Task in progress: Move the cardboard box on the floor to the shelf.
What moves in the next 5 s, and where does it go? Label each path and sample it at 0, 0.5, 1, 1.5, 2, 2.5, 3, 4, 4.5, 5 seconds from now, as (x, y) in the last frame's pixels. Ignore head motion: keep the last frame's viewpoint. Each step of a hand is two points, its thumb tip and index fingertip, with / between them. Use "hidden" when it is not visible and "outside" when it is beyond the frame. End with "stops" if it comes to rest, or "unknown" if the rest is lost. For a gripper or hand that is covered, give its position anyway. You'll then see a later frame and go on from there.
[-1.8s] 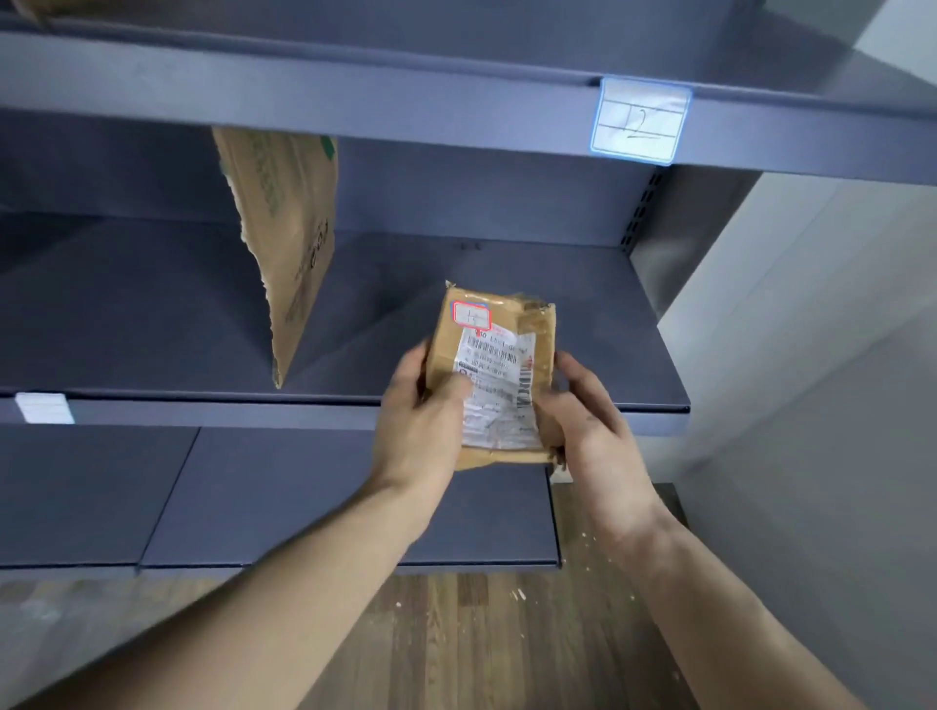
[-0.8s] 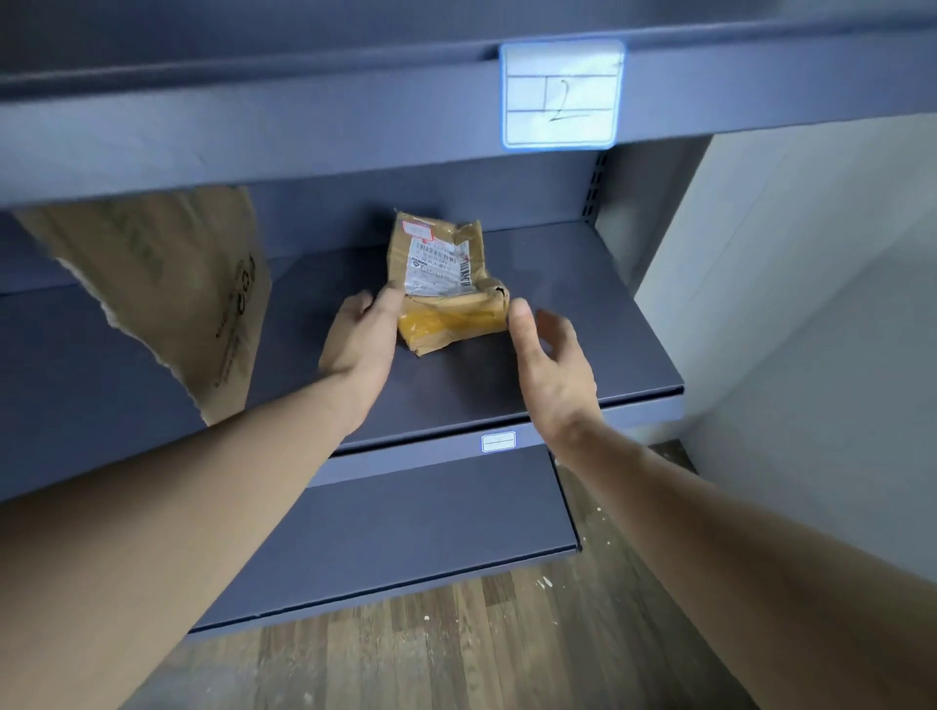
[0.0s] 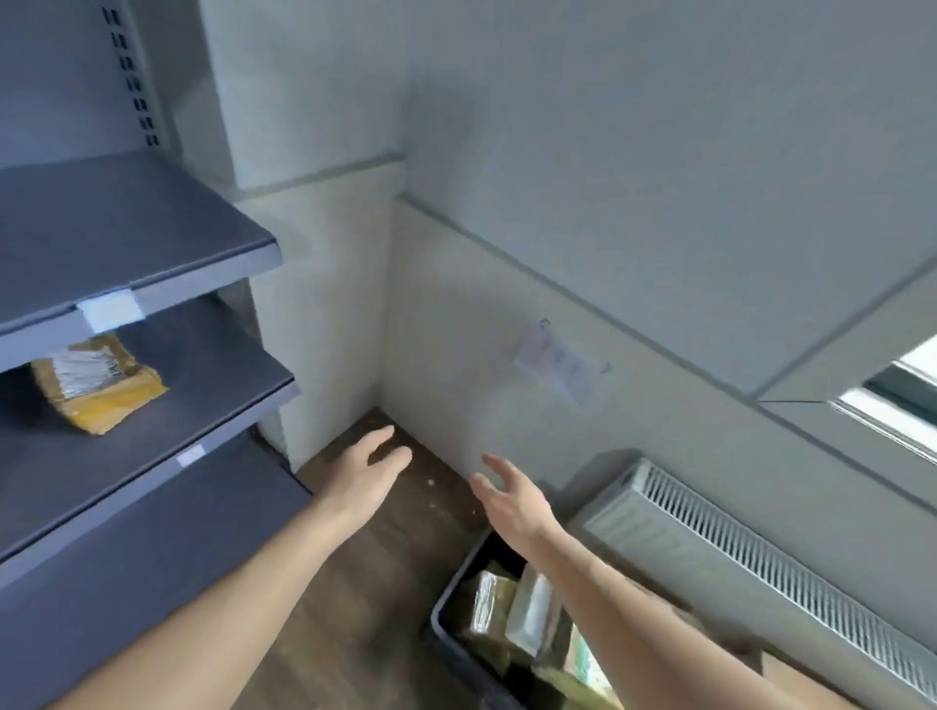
taped cardboard box with green tree print: (583, 666) (583, 666) (583, 666) (583, 666) (583, 666) (599, 657) (598, 660) (667, 602) (708, 595) (666, 623)
left hand: (412, 445)/(400, 420) (853, 708)/(813, 666) outside outside (650, 652)/(637, 641) (612, 598)/(584, 567) (604, 589)/(578, 583) (692, 585)/(606, 571) outside unknown
right hand: (473, 471)/(483, 451) outside outside outside outside/(726, 706) (705, 660)/(717, 665) (693, 647)/(702, 662) (847, 624)/(831, 608) outside outside

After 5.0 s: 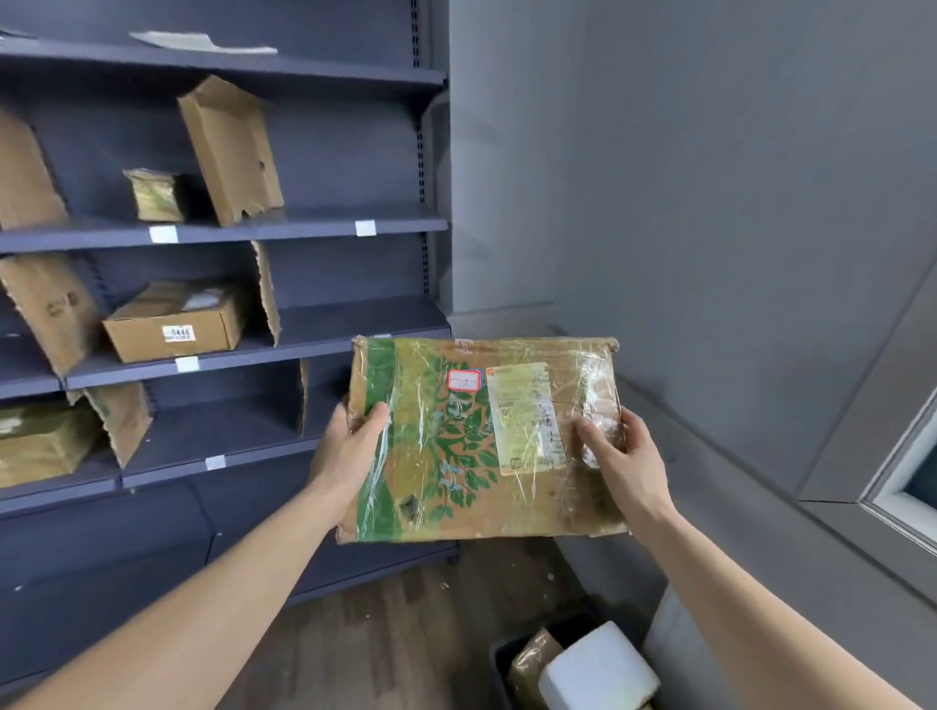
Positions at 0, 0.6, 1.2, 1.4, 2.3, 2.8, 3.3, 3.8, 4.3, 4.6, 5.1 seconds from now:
taped cardboard box with green tree print: (483, 439) (405, 443) (393, 468) (379, 479) (321, 478) (337, 422) (378, 396) (374, 387) (371, 366) (374, 370) (383, 369)
left hand: (384, 400)/(379, 401) (301, 412)/(300, 415) (287, 440)/(284, 444) (275, 450)/(271, 457) (212, 454)/(201, 461) (252, 398)/(243, 405) (313, 376)/(311, 386) (318, 371)/(308, 386) (322, 351)/(319, 358) stops
right hand: (578, 418)/(604, 405) (497, 411)/(525, 401) (482, 429)/(512, 418) (470, 438)/(500, 427) (407, 435)/(444, 426) (409, 393)/(437, 390) (429, 374)/(448, 376) (426, 361)/(439, 371) (423, 349)/(438, 358) (425, 352)/(440, 358) (433, 350)/(449, 356)

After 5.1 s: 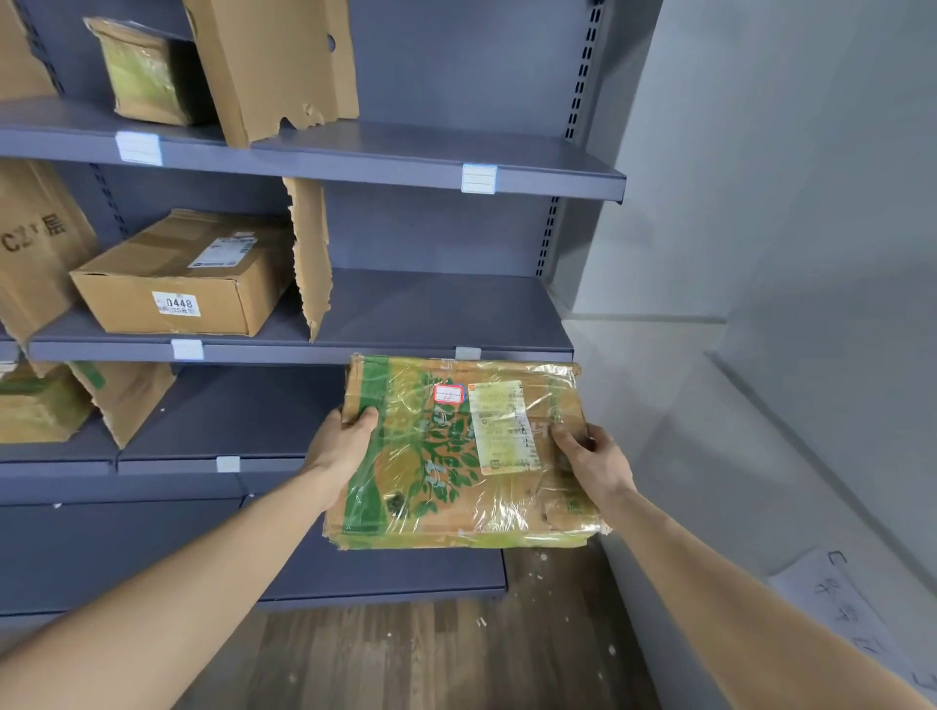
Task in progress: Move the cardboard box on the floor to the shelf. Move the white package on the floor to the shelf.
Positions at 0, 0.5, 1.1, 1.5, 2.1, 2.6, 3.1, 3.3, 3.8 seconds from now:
taped cardboard box with green tree print: (464, 449) (468, 455) (466, 464) (472, 332) (444, 280) (438, 269) (430, 272) (430, 272) hidden
left hand: (372, 406)/(365, 411) (371, 407)/(366, 413) (371, 419)/(364, 425) (377, 295)/(376, 308) (386, 258)/(364, 257) (386, 258)/(374, 231) (574, 309)/(582, 280) (671, 430)/(676, 390) outside
right hand: (554, 422)/(574, 424) (560, 422)/(577, 423) (553, 430)/(571, 431) (562, 306)/(581, 310) (503, 265)/(521, 287) (514, 258)/(517, 266) (589, 335)/(607, 332) (705, 470)/(731, 469) outside

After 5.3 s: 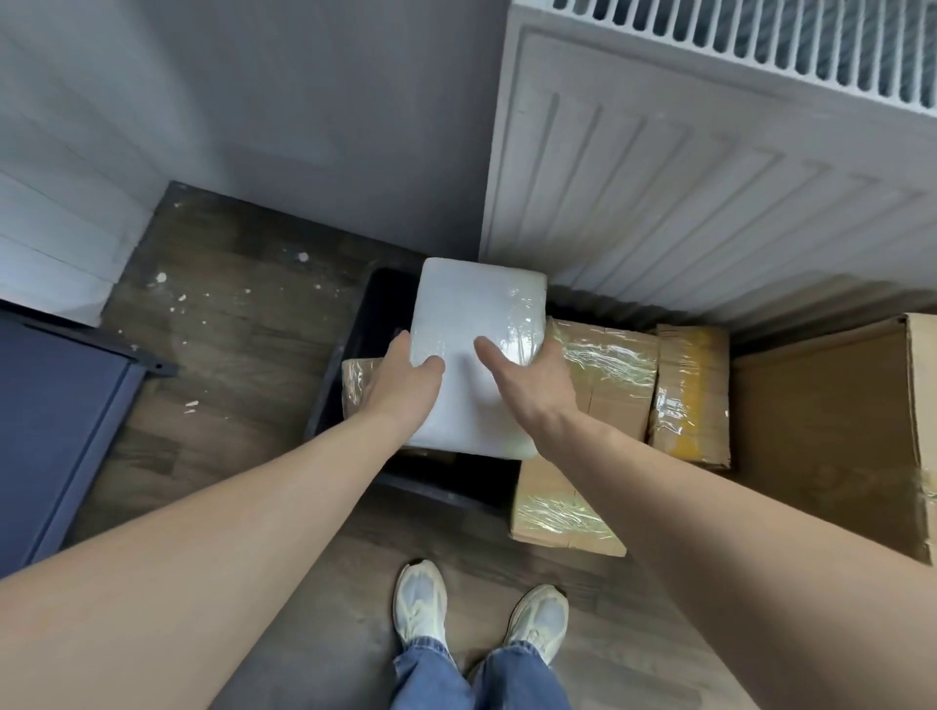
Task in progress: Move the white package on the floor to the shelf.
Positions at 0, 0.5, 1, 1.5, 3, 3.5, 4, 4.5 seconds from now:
white foam package: (474, 356) (503, 338) (525, 253) outside hidden hidden hidden hidden
left hand: (437, 360)/(440, 343) (418, 317)/(444, 313) (539, 212)/(559, 175) unknown
right hand: (477, 336)/(536, 336) (446, 344)/(588, 317) (602, 171)/(607, 230) unknown

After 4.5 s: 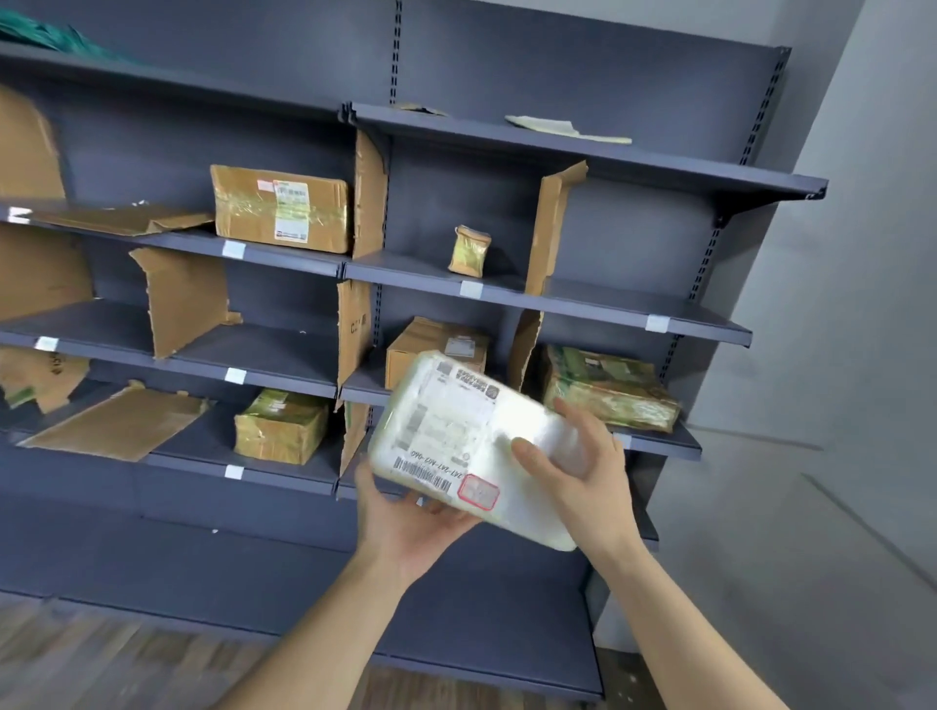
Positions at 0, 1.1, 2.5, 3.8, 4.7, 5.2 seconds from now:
white foam package: (480, 449) (637, 498) (455, 515) (156, 411) (123, 393) (206, 389)
left hand: (392, 431)/(454, 435) (571, 456)/(573, 467) (372, 483)/(404, 501) (53, 404)/(94, 423) (65, 374)/(93, 396) (166, 368)/(185, 386)
right hand: (510, 442)/(550, 394) (699, 479)/(691, 493) (505, 486)/(507, 498) (214, 382)/(215, 390) (190, 381)/(198, 394) (266, 389)/(272, 403)

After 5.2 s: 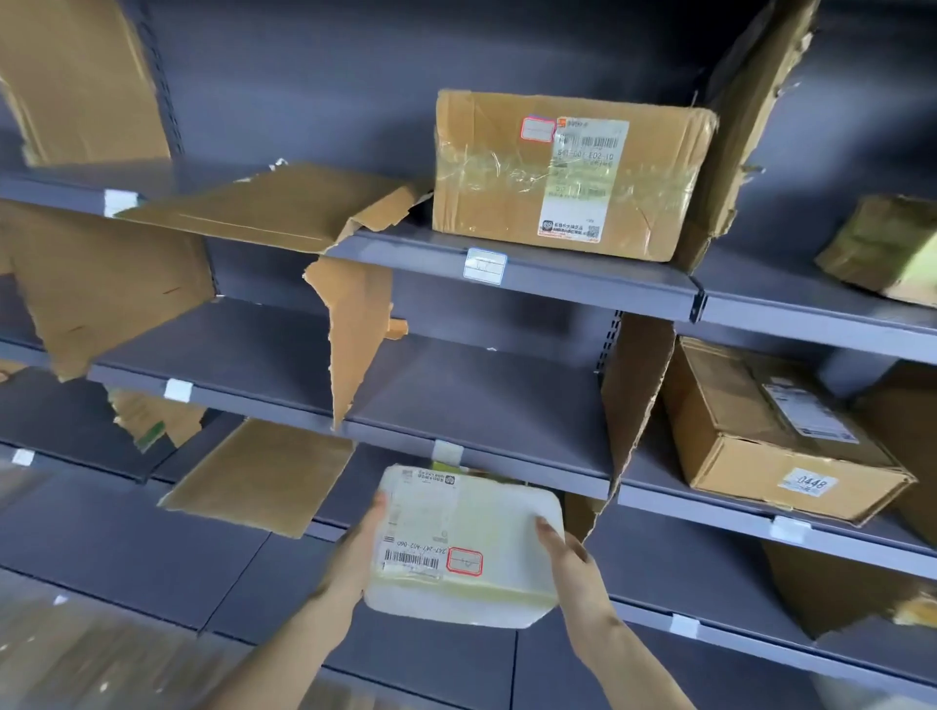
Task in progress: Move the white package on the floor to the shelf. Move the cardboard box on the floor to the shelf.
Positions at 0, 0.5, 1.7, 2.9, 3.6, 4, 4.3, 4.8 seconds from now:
white foam package: (464, 545) (452, 536) (481, 467) (493, 378) (492, 369) (492, 369) hidden hidden
left hand: (384, 492)/(413, 518) (373, 480)/(398, 501) (369, 417)/(393, 430) (415, 389)/(414, 371) (491, 479)/(500, 469) (725, 709)/(743, 705) outside unknown
right hand: (539, 518)/(536, 530) (521, 504)/(524, 515) (530, 466)/(520, 467) (535, 401)/(544, 400) (581, 521)/(584, 513) outside outside unknown

